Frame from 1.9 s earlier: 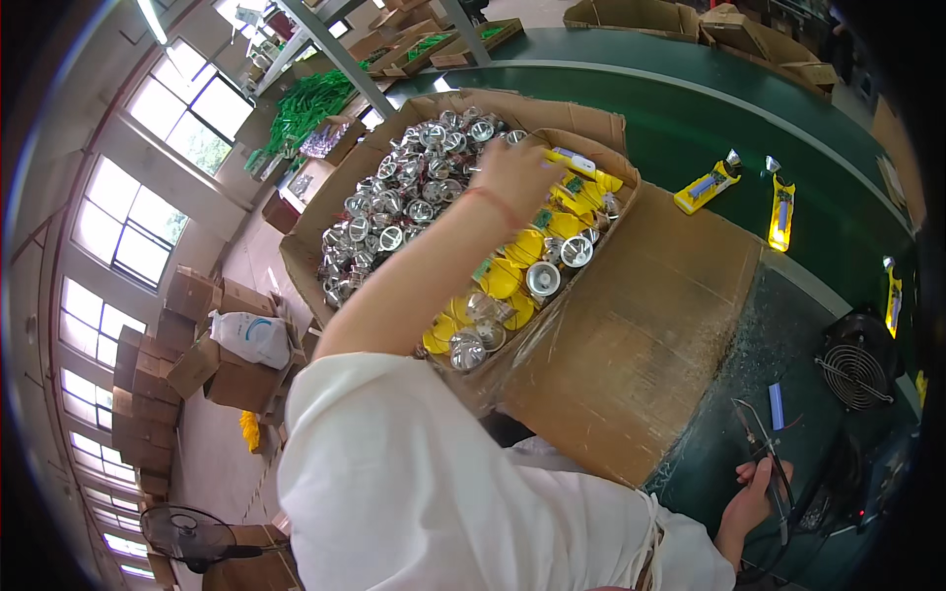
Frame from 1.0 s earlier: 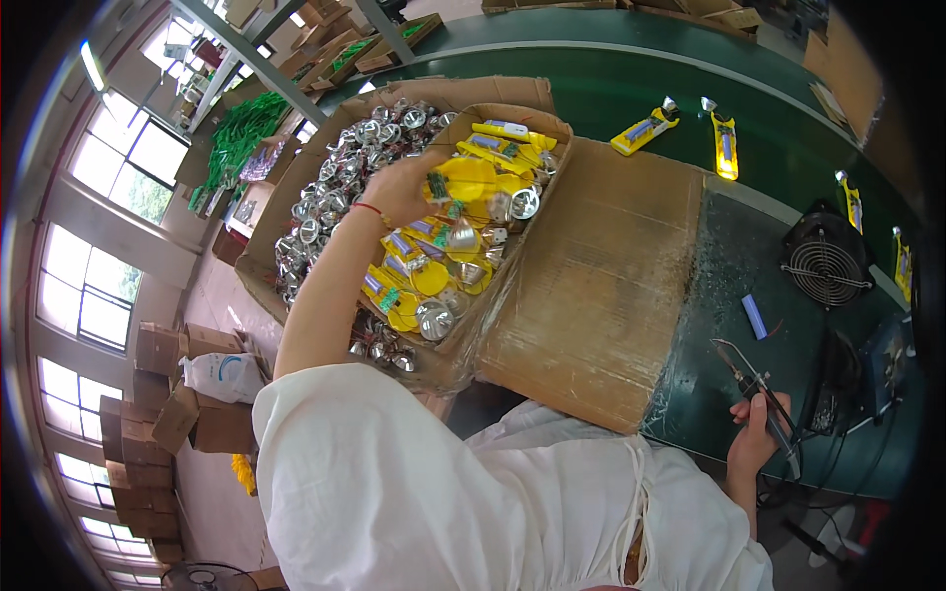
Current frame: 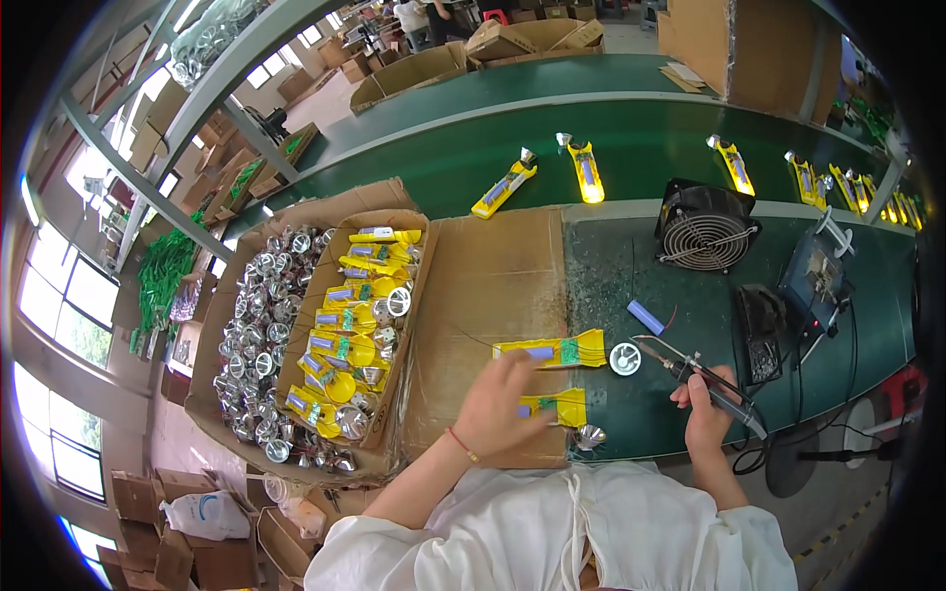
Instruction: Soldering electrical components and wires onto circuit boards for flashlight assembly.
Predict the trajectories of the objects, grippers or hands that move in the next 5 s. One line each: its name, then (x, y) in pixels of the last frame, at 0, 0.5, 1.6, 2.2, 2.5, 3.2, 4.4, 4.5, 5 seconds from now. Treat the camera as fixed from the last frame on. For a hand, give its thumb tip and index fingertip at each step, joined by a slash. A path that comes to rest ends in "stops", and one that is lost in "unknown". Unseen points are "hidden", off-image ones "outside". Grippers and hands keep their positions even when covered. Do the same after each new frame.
soldering iron: (712, 389) (697, 398) (672, 394) (660, 396) (662, 396) (666, 396) (665, 401) stops
left hand: (545, 406)/(543, 354) (553, 364)/(560, 355) (566, 352)/(574, 345) (564, 360)/(566, 354) (563, 363)/(563, 357) (565, 361)/(565, 356) (562, 363)/(563, 358) (564, 366)/(565, 361) (566, 370)/(567, 365)
right hand: (695, 373)/(698, 375) (678, 380)/(682, 380) (654, 385)/(661, 380) (639, 386)/(645, 383) unknown

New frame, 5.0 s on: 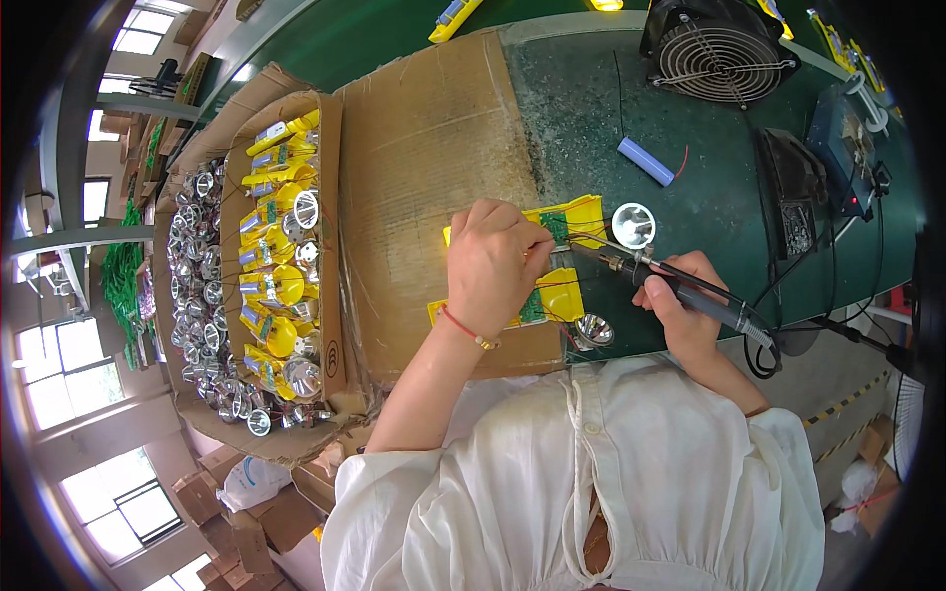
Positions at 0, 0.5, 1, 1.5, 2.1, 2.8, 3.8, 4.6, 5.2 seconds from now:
soldering iron: (678, 290) (676, 292) (699, 285) (733, 261) (730, 267) (689, 327) (662, 317) (683, 313) (679, 316)
yellow flashlight assembly: (532, 226) (536, 226) (531, 231) (372, 53) (382, 47) stops
yellow flashlight assembly: (523, 304) (523, 304) (523, 304) (523, 304) (509, 302) (509, 273) stops
left hand: (543, 245)/(543, 240) (542, 246)/(541, 242) (539, 247)/(537, 236) (379, 97)/(357, 82) (476, 315)/(491, 250) (524, 279)/(521, 272) (517, 275)/(509, 275) (521, 277)/(510, 269) (439, 302)/(434, 284)
right hand: (649, 277)/(658, 271) (650, 282)/(659, 274) (674, 267)/(679, 262) (710, 240)/(717, 239) (706, 250)/(712, 243) (665, 316)/(675, 303) (632, 302)/(641, 294) (657, 299)/(664, 289) (654, 305)/(661, 293)

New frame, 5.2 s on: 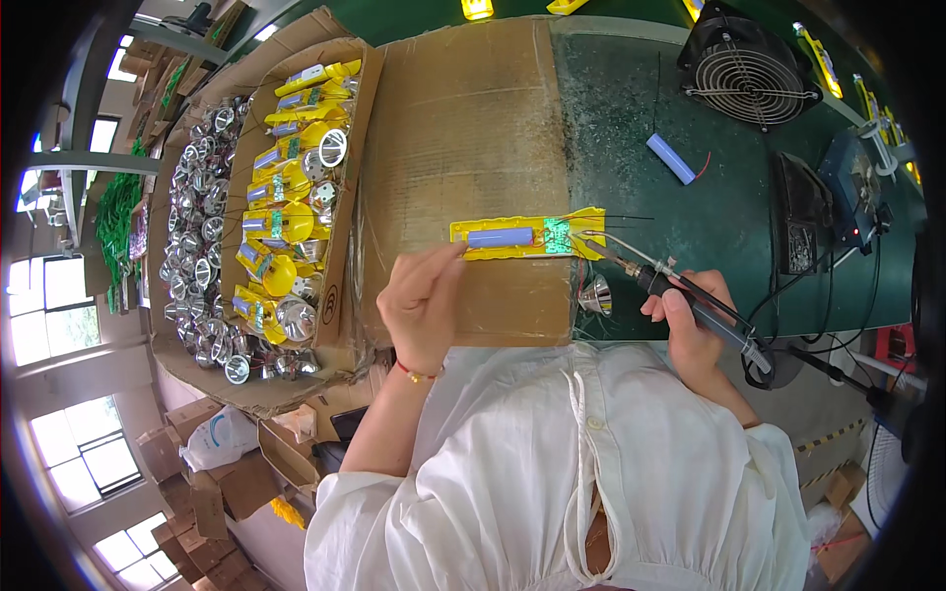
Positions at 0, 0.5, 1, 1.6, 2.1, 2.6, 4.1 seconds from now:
soldering iron: (690, 304) (684, 304) (677, 302) (697, 295) (727, 264) (715, 251) (769, 268)
yellow flashlight assembly: (528, 235) (536, 234) (536, 236) (536, 232) (476, 100) (428, 9) (445, 12)
yellow flashlight assembly: hidden hidden hidden hidden (278, 226) (278, 226) (531, 221)
left hand: (455, 258)/(453, 239) (536, 249)/(538, 242) (536, 253)/(538, 246) (533, 248)/(537, 240) (460, 144)/(453, 108) (443, 26)/(422, 18) (572, 251)/(581, 237)
right hand: (667, 290)/(674, 281) (659, 289)/(667, 283) (650, 288)/(658, 281) (677, 278)/(683, 271) (718, 247)/(720, 247) (703, 235)/(703, 238) (765, 252)/(760, 248)

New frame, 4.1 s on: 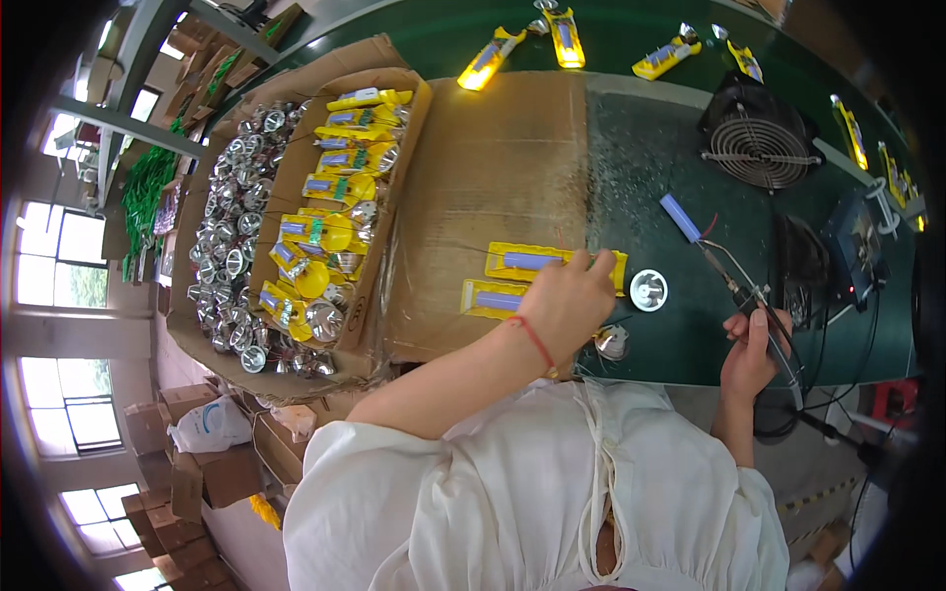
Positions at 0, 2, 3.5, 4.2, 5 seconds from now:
soldering iron: (763, 325) (691, 345) (679, 348) (687, 349) (689, 347)
yellow flashlight assembly: (553, 264) (569, 271) stops
yellow flashlight assembly: (520, 303) (546, 306) stops
left hand: (586, 296)/(595, 285) (564, 279)/(564, 272) (564, 287)/(565, 282) unknown
right hand: (760, 311)/(757, 306) (670, 329)/(678, 323) (658, 333)/(664, 329) (666, 335)/(673, 328) (668, 332)/(672, 329)

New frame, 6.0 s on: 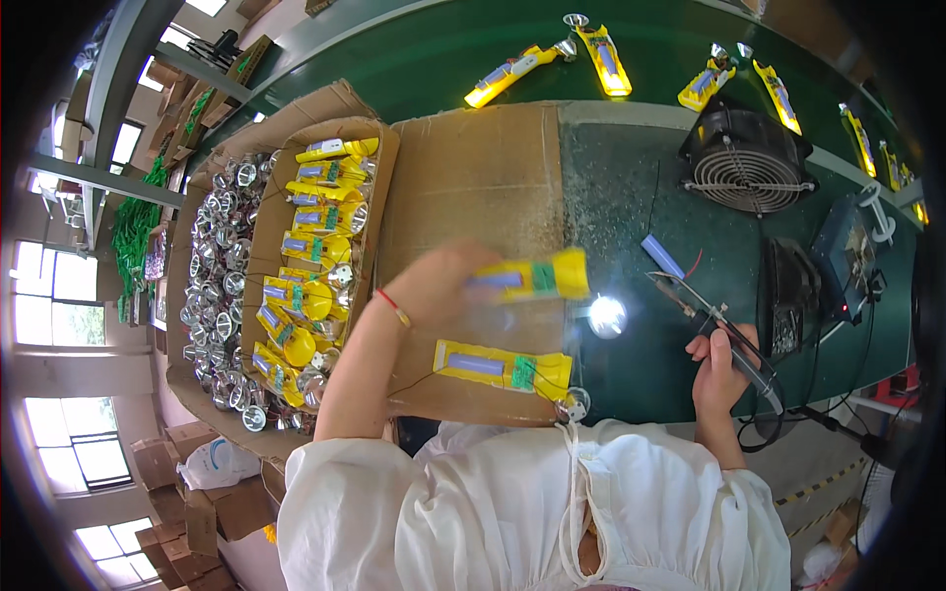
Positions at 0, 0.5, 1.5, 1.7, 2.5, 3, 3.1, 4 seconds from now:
soldering iron: (733, 347) (719, 356) (707, 394) (700, 396) (655, 393) (662, 396) stops
yellow flashlight assembly: (525, 278) (443, 60) (463, 142) stops
yellow flashlight assembly: (504, 369) (504, 369) (534, 350) stops
left hand: (491, 290)/(498, 260) (464, 103)/(440, 76) (537, 359)/(554, 352) (537, 356)/(549, 347) (540, 338)/(538, 334) (540, 336)/(537, 335) (540, 336)/(537, 335) (527, 347)/(531, 336)
right hand: (718, 329)/(719, 328) (701, 335)/(705, 338) (692, 377)/(697, 370) (684, 380)/(691, 371) (631, 377)/(639, 373) (642, 382)/(651, 376) stops

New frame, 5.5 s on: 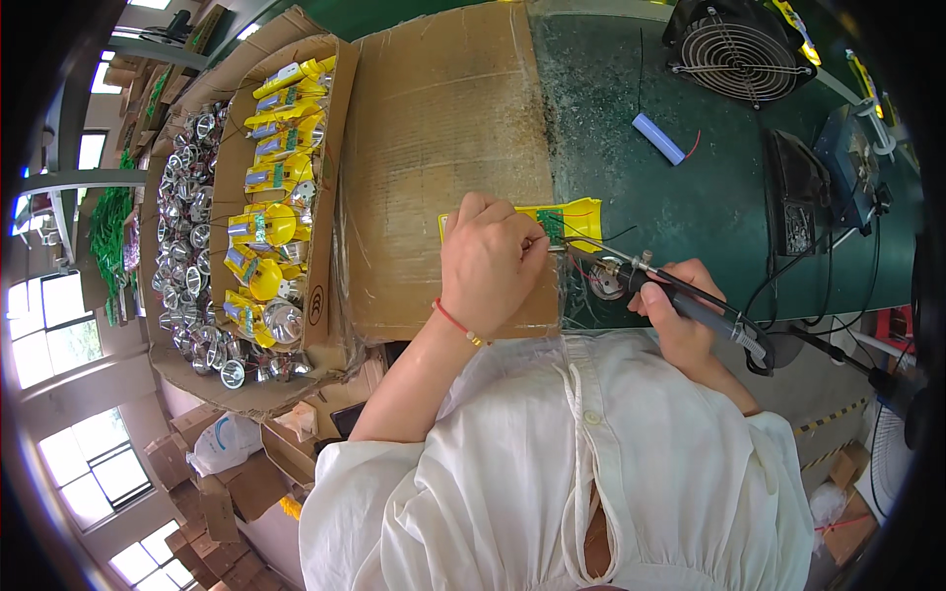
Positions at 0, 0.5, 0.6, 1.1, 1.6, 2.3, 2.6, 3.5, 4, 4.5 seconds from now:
soldering iron: (673, 295) (670, 290) (670, 290) (692, 289) (730, 249) (713, 225) (698, 227) (711, 259) (757, 260) (760, 267)
yellow flashlight assembly: (526, 226) (527, 225) (526, 225) (526, 226) (486, 139) outside stops
yellow flashlight assembly: hidden hidden hidden hidden hidden (254, 184) (254, 184) (234, 199) (517, 185) (523, 184)
yellow flashlight assembly: hidden hidden hidden hidden hidden (245, 230) (245, 230) (224, 236) (509, 225) (519, 270)
left hand: (537, 240)/(534, 241) (538, 238)/(532, 239) (538, 238)/(532, 239) (537, 237)/(531, 241) (443, 183)/(435, 159) (358, 32)/(350, 22) (224, 307)/(222, 231) (237, 235)/(217, 195) (550, 205)/(557, 157) (512, 233)/(495, 207)
right hand: (647, 283)/(655, 276) (643, 278)/(651, 271) (643, 278)/(651, 271) (667, 273)/(676, 266) (708, 228)/(714, 227) (692, 210)/(693, 212) (676, 216)/(678, 214) (695, 242)/(697, 240) (747, 240)/(742, 237) (745, 242)/(743, 238)

